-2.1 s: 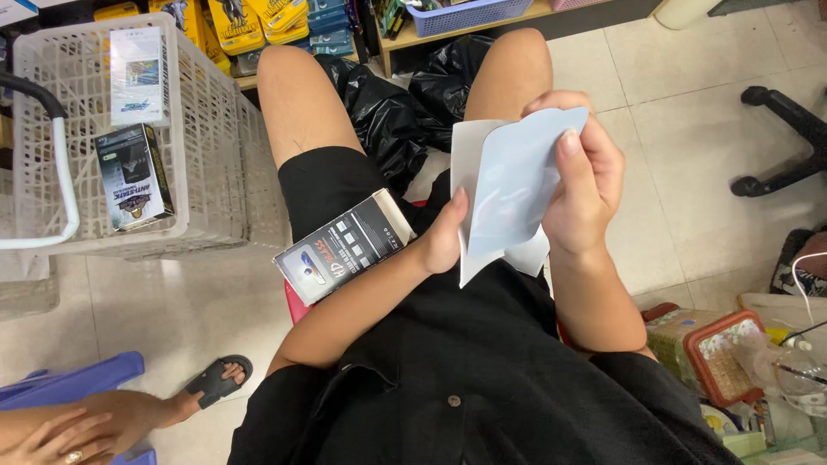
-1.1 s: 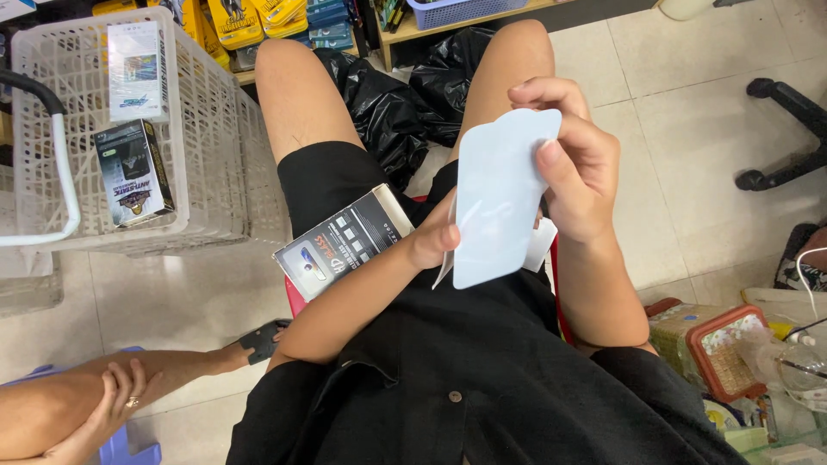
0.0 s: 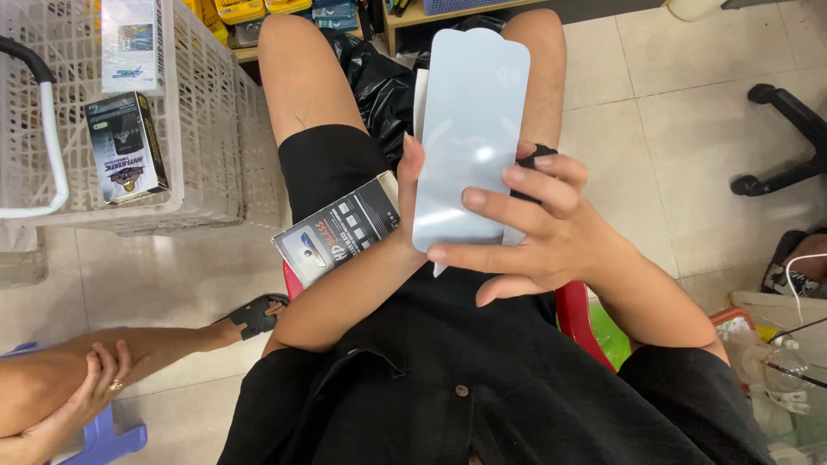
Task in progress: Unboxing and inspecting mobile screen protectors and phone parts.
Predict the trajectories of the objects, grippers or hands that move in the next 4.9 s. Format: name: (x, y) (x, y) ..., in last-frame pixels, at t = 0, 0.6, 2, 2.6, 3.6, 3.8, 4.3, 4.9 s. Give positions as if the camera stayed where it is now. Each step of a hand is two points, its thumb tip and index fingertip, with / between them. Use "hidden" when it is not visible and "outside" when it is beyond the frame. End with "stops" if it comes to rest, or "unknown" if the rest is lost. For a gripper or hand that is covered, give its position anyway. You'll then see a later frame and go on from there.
screen protector with pale blue backing: (469, 139) (476, 144) (609, 237) (675, 203) (653, 220) (635, 214) (546, 186) (517, 184)
white paper sleeve: (421, 110) (415, 125) (514, 269) (513, 214) (491, 232) (492, 227) (490, 199) (500, 189)
left hand: (394, 134)/(516, 141) (398, 141)/(503, 135) (523, 238)/(549, 239) (523, 217)/(522, 192) (511, 226)/(507, 194) (506, 223)/(502, 187) (498, 203)/(494, 184) (499, 203)/(500, 173)
right hand: (480, 317)/(440, 258) (467, 327)/(414, 248) (639, 223)/(659, 188) (823, 221)/(794, 199) (751, 224)/(805, 206) (714, 217)/(780, 194) (604, 188)/(648, 155) (505, 201)/(513, 134)

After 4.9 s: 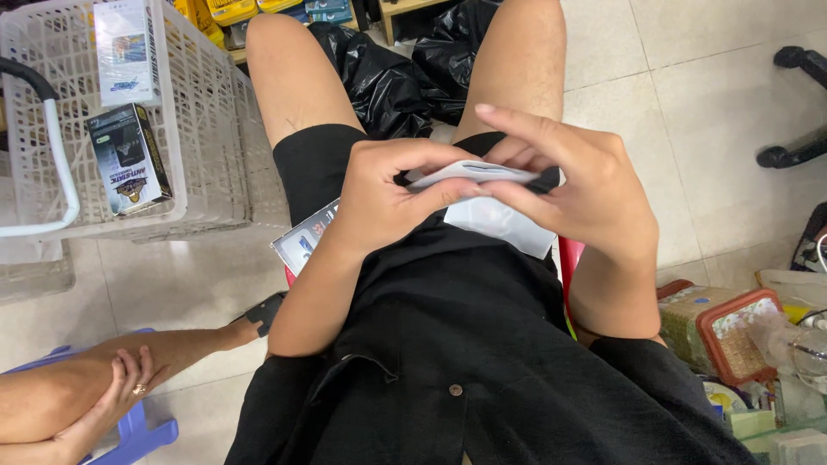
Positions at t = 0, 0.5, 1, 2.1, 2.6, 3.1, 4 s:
black and grey HD Glass box: (306, 238) (364, 219) (362, 205) (359, 223) (377, 220) (378, 210) (313, 258)
white paper sleeve: (472, 174) (481, 161) (436, 174) (457, 204) (402, 213) hidden hidden
white paper sleeve: (501, 223) (501, 223) (501, 223) hidden (487, 205) (511, 206) (523, 219)
left hand: (473, 189)/(472, 158) (396, 250)/(376, 181) (407, 222)/(356, 157) (418, 245)/(368, 186) (426, 250)/(386, 185) (417, 240)/(392, 165) (506, 265)/(553, 214)
right hand: (478, 186)/(479, 116) (529, 160)/(545, 140) (486, 184)/(509, 173) (507, 198)/(530, 172) (487, 212)/(484, 170) (529, 222)/(545, 179) (618, 244)/(588, 212)

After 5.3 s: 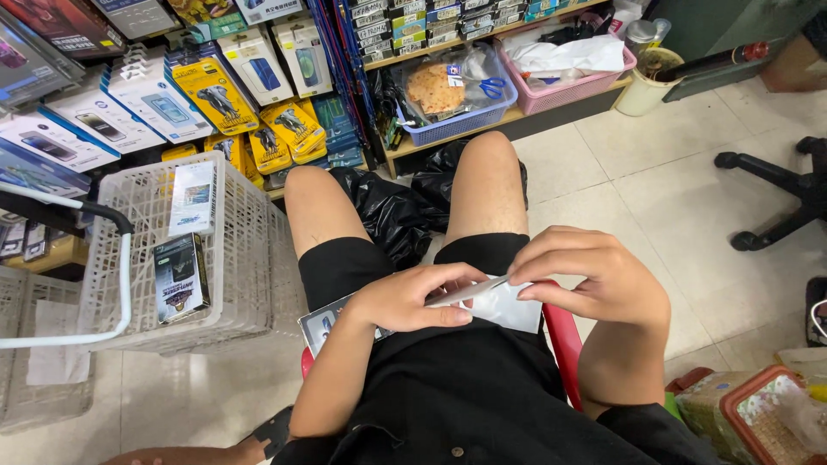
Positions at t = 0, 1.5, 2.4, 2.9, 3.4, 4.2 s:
gorilla-print HD Glass screen protector: hidden (509, 313) (416, 243) (417, 239) (435, 243) (489, 276)
white paper sleeve: (468, 292) (468, 292) (415, 327) (380, 224) (393, 217) (457, 239)
left hand: (469, 321)/(488, 284) (477, 348)/(513, 292) (358, 233)/(450, 213) (368, 222)/(436, 196) (388, 236)/(446, 232) (460, 268)/(499, 261)
right hand: (524, 298)/(516, 281) (526, 254)/(519, 257) (464, 323)/(448, 281) (418, 368)/(384, 318) (471, 306)/(414, 261) (509, 252)/(505, 205)

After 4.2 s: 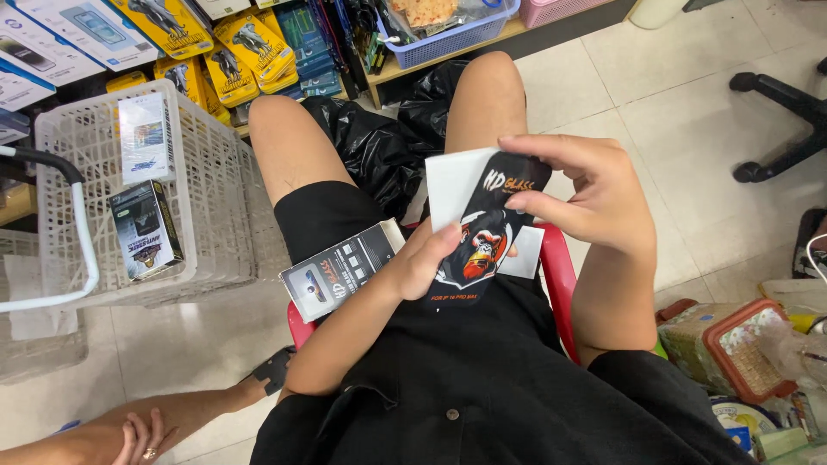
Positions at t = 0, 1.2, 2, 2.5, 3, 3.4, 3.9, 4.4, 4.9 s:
black and grey HD Glass box: (341, 271) (341, 271) (341, 271) (377, 254) (371, 256) (359, 244) (361, 251) (371, 253) (377, 272)
gorilla-print HD Glass screen protector: (488, 230) (565, 177) (481, 193) hidden hidden hidden hidden hidden hidden
white paper sleeve: (452, 187) (446, 208) (433, 198) (446, 214) (406, 223) (431, 228) (435, 231) (425, 237) (408, 285)
left hand: (456, 222)/(499, 211) (449, 211)/(444, 183) (429, 189)/(423, 171) (399, 248)/(392, 216) (406, 272)/(371, 208) (397, 259)/(338, 212) (408, 271)/(358, 222) (415, 271)/(380, 225) (410, 317)/(360, 245)
right hand: (512, 202)/(510, 147) (636, 159)/(693, 143) (447, 210)/(463, 176) (463, 213)/(484, 202) (438, 221)/(459, 208) (467, 217)/(491, 205) (469, 216)/(486, 196) (440, 262)/(431, 189) (468, 301)/(432, 231)

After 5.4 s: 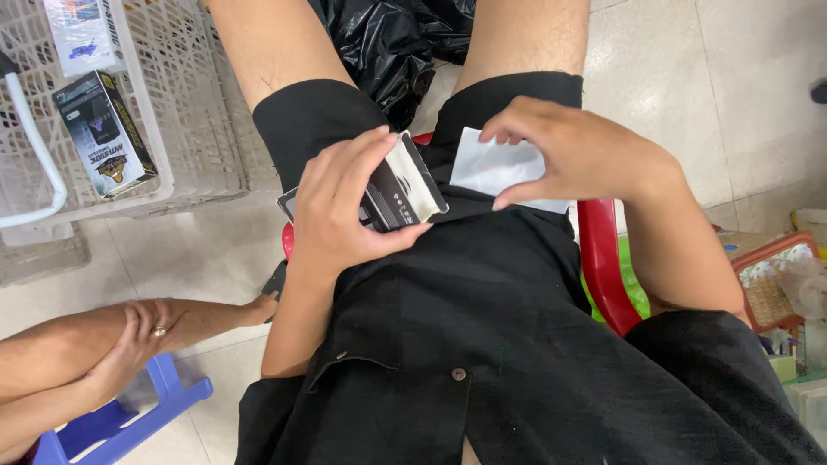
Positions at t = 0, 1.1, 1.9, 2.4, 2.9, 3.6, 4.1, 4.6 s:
black and grey HD Glass box: (385, 189) (311, 249) stops
gorilla-print HD Glass screen protector: hidden hidden hidden hidden (651, 170) (490, 197) (402, 100) (396, 107)
white paper sleeve: (504, 171) (551, 168) (484, 222) (490, 220) (413, 85) (434, 161) (317, 67) (313, 85)
left hand: (426, 216)/(387, 136) (514, 225)/(528, 110) (497, 281)/(547, 189) (483, 274)/(533, 185) (430, 139)/(436, 117) (442, 219)/(520, 118) (334, 94)/(429, 44) (335, 115)/(417, 44)
right hand: (499, 210)/(487, 140) (568, 144)/(588, 102) (554, 196)/(562, 175) (559, 218)/(563, 202) outside (553, 140)/(570, 64) (401, 289)/(357, 239) (439, 288)/(369, 201)

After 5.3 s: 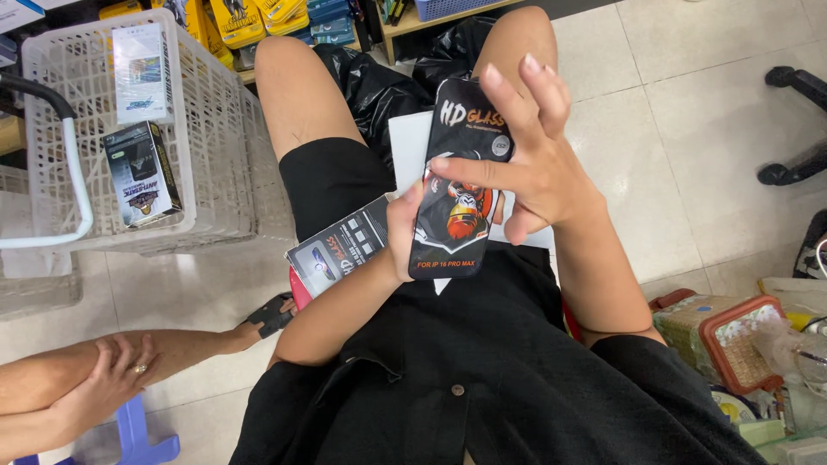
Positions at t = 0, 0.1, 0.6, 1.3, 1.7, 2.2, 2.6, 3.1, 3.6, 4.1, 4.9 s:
black and grey HD Glass box: (341, 248) (341, 248) (341, 248) (341, 248) (341, 248) (341, 248) (341, 248) (341, 248) (341, 248) (370, 234) (387, 200)
gorilla-print HD Glass screen protector: (460, 181) (466, 184) (498, 214) (647, 164) (652, 158) (599, 154) (581, 152) (520, 146) (492, 149) hidden hidden
white paper sleeve: (410, 149) (419, 153) (473, 192) (485, 183) (469, 189) (455, 189) (468, 190) (461, 184) (463, 175) (537, 120) (491, 184)
left hand: (409, 178)/(480, 195) (415, 183)/(492, 189) (463, 215)/(504, 231) (463, 188)/(455, 149) (459, 188)/(446, 142) (454, 183)/(442, 139) (462, 187)/(458, 162) (459, 177)/(453, 153) (460, 188)/(457, 148) (415, 255)/(406, 188) (429, 225)/(391, 161)
right hand: (524, 250)/(438, 166) (533, 233)/(450, 149) (523, 168)/(522, 130) (811, 145)/(797, 116) (778, 150)/(781, 127) (702, 144)/(729, 117) (642, 114)/(698, 91) (557, 135)/(567, 113) (478, 177)/(478, 123) (575, 128)/(606, 107) (550, 190)/(545, 149)

